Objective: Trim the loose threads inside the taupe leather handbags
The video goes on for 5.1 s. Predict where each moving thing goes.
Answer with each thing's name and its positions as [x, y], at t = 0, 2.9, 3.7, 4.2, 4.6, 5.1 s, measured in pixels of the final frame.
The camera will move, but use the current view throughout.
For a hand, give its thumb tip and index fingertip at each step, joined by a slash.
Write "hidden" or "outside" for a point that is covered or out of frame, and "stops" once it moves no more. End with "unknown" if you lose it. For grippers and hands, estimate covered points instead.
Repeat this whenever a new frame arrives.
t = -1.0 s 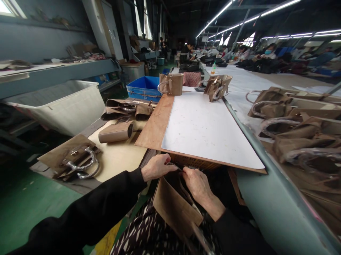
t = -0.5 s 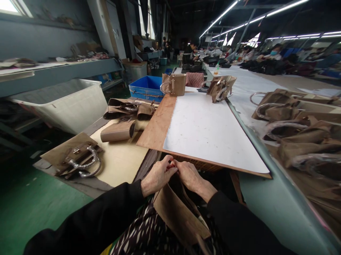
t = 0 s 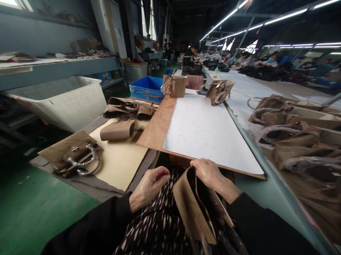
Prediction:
taupe leather handbag: [197, 205] [179, 202] stops
left hand: [170, 176]/[170, 179] [173, 176]/[176, 179] [179, 180]/[180, 180] [183, 181]/[183, 183] [182, 178]/[184, 181] [186, 179]/[189, 181]
right hand: [199, 169]/[194, 172] [203, 202]/[203, 205] stops

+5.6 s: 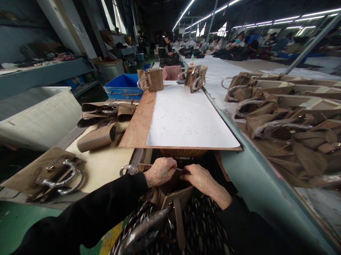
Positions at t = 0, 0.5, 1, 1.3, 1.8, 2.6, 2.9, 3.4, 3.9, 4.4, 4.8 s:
left hand: [172, 169]/[174, 172] [174, 170]/[175, 172] [176, 171]/[176, 173] [174, 171]/[174, 172] [159, 167]/[160, 170] [155, 171]/[154, 167] [149, 167]/[152, 164] [152, 166]/[153, 167] [152, 165]/[154, 166] [153, 165]/[153, 168] [154, 165]/[156, 167]
right hand: [182, 177]/[185, 179] [179, 172]/[181, 178] [179, 172]/[181, 177] [178, 172]/[175, 174] [175, 170]/[176, 174] [169, 168]/[172, 173] stops

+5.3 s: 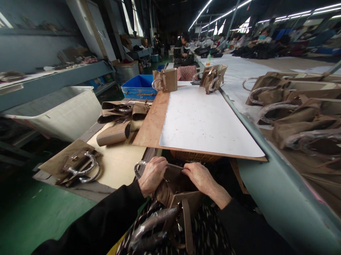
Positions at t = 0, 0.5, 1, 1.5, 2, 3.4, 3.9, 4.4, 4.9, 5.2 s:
left hand: [166, 166]/[169, 167] [166, 167]/[170, 168] [160, 171]/[164, 164] [156, 173]/[162, 167] [168, 172]/[172, 169] [168, 172]/[168, 169] [169, 168]/[170, 169] stops
right hand: [183, 171]/[187, 177] [183, 170]/[187, 177] [183, 171]/[187, 179] [185, 174]/[190, 183] [184, 174]/[187, 182] [177, 174]/[179, 176] [175, 170]/[175, 174] [176, 168]/[176, 175] [173, 174]/[174, 173] [172, 167]/[173, 174]

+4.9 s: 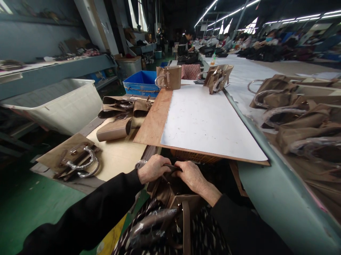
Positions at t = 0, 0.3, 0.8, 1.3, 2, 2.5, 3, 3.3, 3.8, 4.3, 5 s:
taupe leather handbag: [176, 195] [174, 194] [176, 194] [174, 197] [166, 184] [163, 172] [170, 180] [184, 177] [178, 190] [178, 197] [180, 196]
left hand: [169, 168]/[170, 171] [170, 167]/[170, 171] [164, 166]/[166, 170] [159, 176]/[158, 178] [145, 175]/[148, 174] [149, 179]/[152, 179] unknown
right hand: [174, 174]/[175, 173] [173, 168]/[174, 174] [192, 174]/[198, 184] [204, 167]/[195, 173] [214, 189]/[206, 187] [189, 220]/[178, 191] [191, 194]/[191, 207] [212, 191]/[223, 213] [208, 202]/[216, 221] [205, 198]/[205, 202] [200, 200]/[203, 205]

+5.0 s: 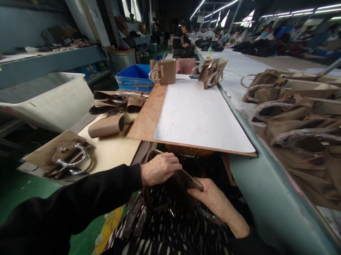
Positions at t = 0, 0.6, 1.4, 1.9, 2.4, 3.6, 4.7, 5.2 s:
taupe leather handbag: [172, 188] [172, 189] [173, 187] [172, 189] [173, 189] [174, 183] [177, 182] [178, 183]
left hand: [175, 173]/[181, 172] [173, 187]/[171, 188] [174, 176]/[176, 170] [177, 177]/[173, 180] [174, 181]/[173, 181] [166, 159]/[166, 160] [170, 158]/[175, 158] [170, 154]/[176, 153]
right hand: [191, 191]/[194, 195] [193, 187]/[191, 188] [192, 189]/[191, 191] [189, 190]/[187, 190] [186, 190]/[187, 195] [195, 179]/[194, 188] [205, 177]/[204, 182] [204, 181]/[202, 178]

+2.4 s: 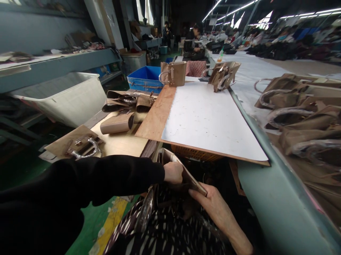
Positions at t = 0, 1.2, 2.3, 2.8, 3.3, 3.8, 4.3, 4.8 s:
taupe leather handbag: [178, 190] [179, 183] [183, 183] [183, 184] [186, 186] stops
left hand: [180, 182]/[179, 182] [172, 159]/[172, 160] [176, 159]/[182, 159] [177, 155]/[183, 154] [191, 177]/[190, 176] [192, 175]/[190, 176] [195, 169]/[193, 172] [194, 167]/[193, 170]
right hand: [191, 191]/[192, 197] [201, 181]/[199, 191] [212, 181]/[210, 186] [210, 185]/[208, 182] [206, 186]/[206, 186] [203, 185]/[208, 190] [206, 182]/[206, 182] [207, 178]/[203, 180]

